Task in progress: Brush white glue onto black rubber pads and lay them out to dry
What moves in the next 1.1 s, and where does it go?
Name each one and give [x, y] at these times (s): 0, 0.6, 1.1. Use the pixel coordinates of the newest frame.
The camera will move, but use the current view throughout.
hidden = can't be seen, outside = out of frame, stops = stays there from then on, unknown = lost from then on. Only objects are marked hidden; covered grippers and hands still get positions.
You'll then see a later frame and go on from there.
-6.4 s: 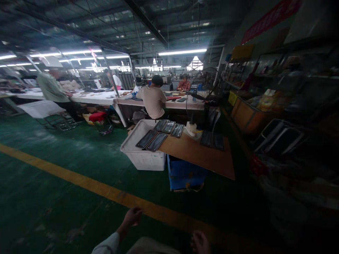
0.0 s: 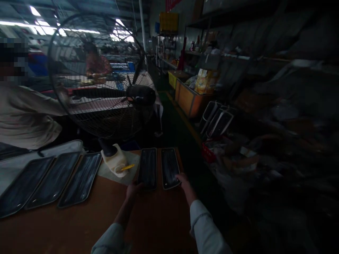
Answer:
black rubber pad: [148, 168] outside outside
black rubber pad: [170, 168] outside hidden

